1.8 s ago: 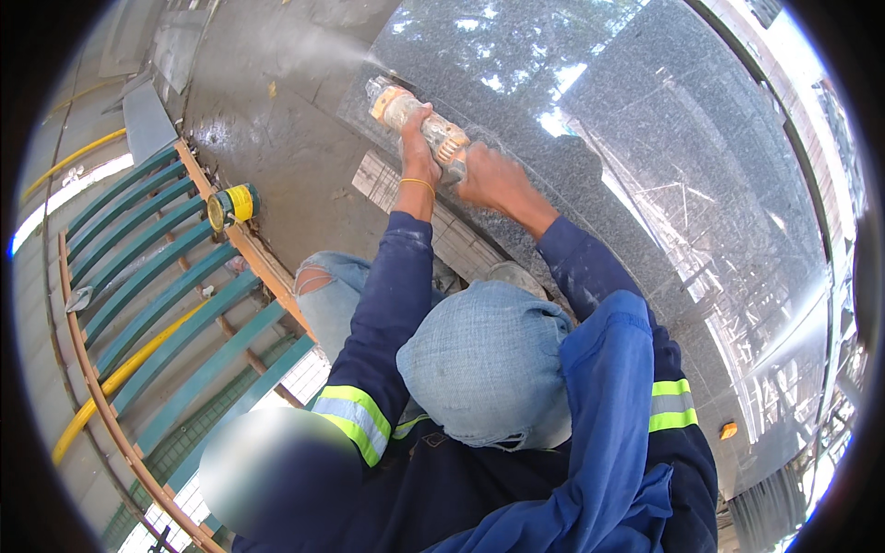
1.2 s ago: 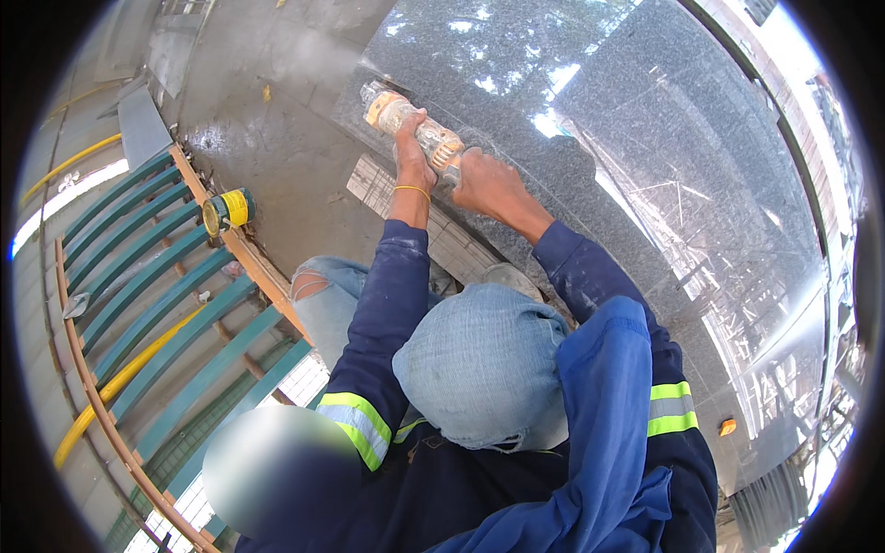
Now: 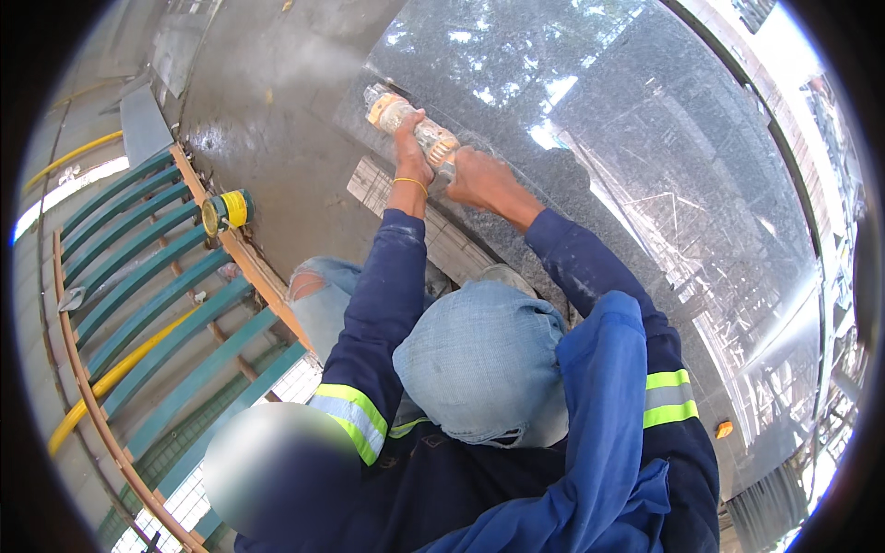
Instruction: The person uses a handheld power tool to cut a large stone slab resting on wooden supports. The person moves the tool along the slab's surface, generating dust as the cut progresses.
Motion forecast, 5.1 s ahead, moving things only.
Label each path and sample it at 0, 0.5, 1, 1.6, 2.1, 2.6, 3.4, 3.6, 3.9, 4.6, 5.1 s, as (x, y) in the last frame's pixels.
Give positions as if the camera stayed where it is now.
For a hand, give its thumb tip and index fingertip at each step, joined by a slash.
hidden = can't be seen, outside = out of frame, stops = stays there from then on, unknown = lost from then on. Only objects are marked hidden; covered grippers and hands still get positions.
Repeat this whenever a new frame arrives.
right hand: (462, 184)/(461, 171) (463, 183)/(466, 172) (466, 187)/(473, 172) stops

